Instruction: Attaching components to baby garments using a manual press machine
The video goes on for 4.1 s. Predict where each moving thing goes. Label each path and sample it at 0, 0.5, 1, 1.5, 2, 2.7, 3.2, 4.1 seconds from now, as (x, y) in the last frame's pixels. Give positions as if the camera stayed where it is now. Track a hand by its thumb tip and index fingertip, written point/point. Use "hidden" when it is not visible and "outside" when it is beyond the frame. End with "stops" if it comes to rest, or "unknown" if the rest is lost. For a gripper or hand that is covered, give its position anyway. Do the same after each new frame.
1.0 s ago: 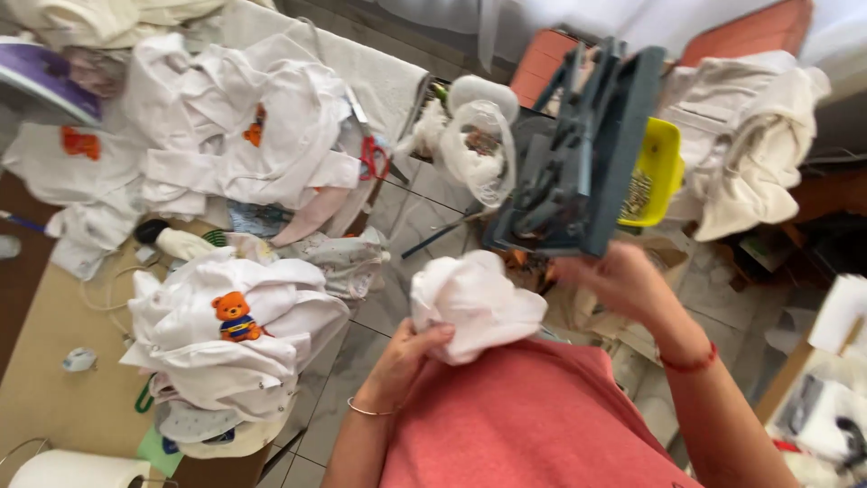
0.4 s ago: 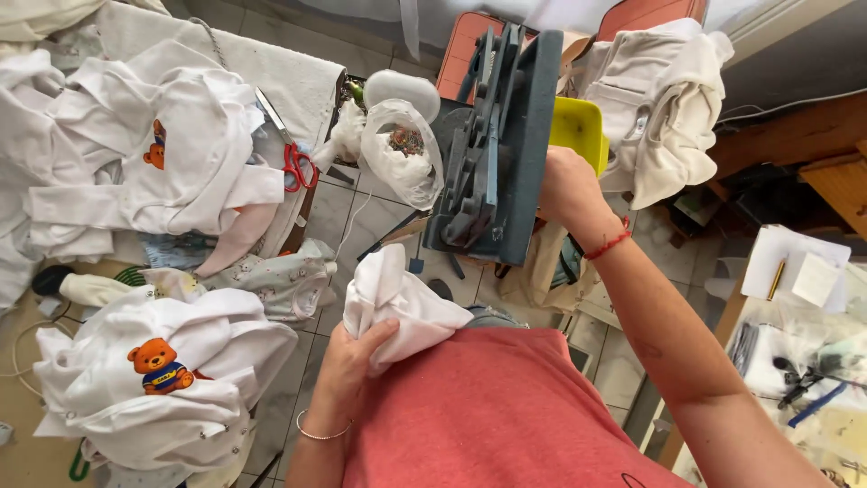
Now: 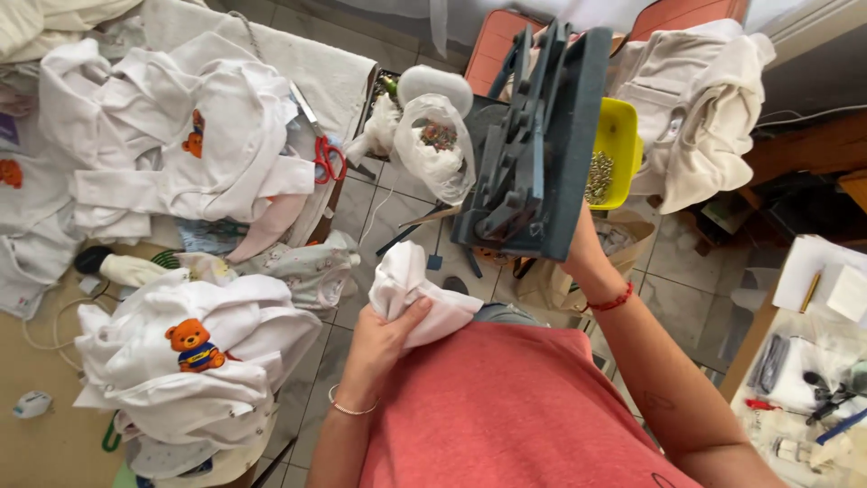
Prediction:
white baby garment: (417, 296) (415, 292) (423, 292) (423, 289) (426, 288) (421, 290) (448, 313) (459, 276)
left hand: (433, 301)/(420, 298) (431, 306)/(418, 311) (436, 308)/(424, 315) (436, 305)/(426, 312) (441, 305)/(429, 309) (445, 305)/(433, 308) (445, 315)/(442, 293) (456, 240)/(456, 237)
right hand: (517, 193)/(526, 195) (491, 245)/(483, 228) (594, 149)/(597, 144) (553, 179)/(559, 196) (482, 219)/(490, 220) (442, 294)/(440, 283) (448, 298)/(442, 303) (477, 228)/(483, 233)

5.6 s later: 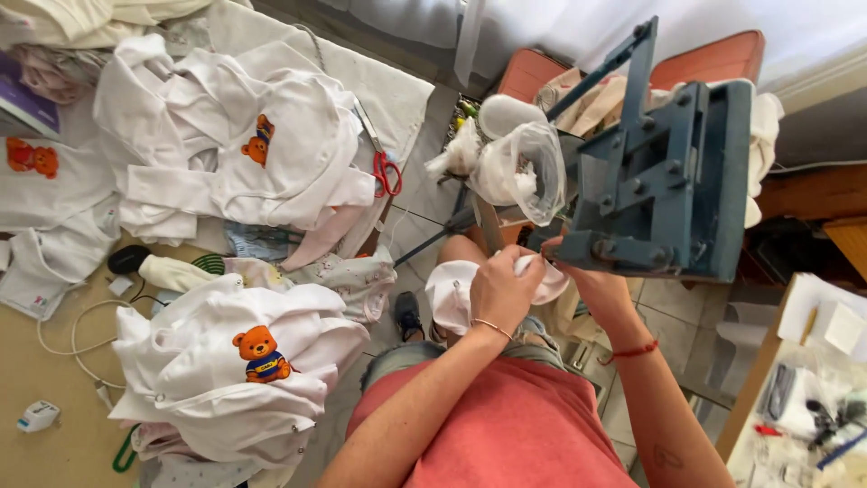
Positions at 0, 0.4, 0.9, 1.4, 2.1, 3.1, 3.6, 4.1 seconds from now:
white baby garment: (490, 287) (498, 286) (505, 307) (531, 342) (536, 353) (551, 335) (549, 330) (545, 324)
left hand: (540, 259)/(537, 260) (536, 262)/(530, 262) (533, 292)/(525, 285) (549, 318)/(537, 330) (540, 323)/(533, 331) (549, 312)/(542, 320) (548, 308)/(541, 316) (542, 302)/(536, 310)
right hand: (561, 256)/(559, 246) (592, 273)/(587, 267) (622, 272)/(622, 268) (648, 183)/(661, 196) (593, 209)/(590, 194) (562, 251)/(553, 238) (619, 229)/(617, 222) (645, 213)/(648, 209)

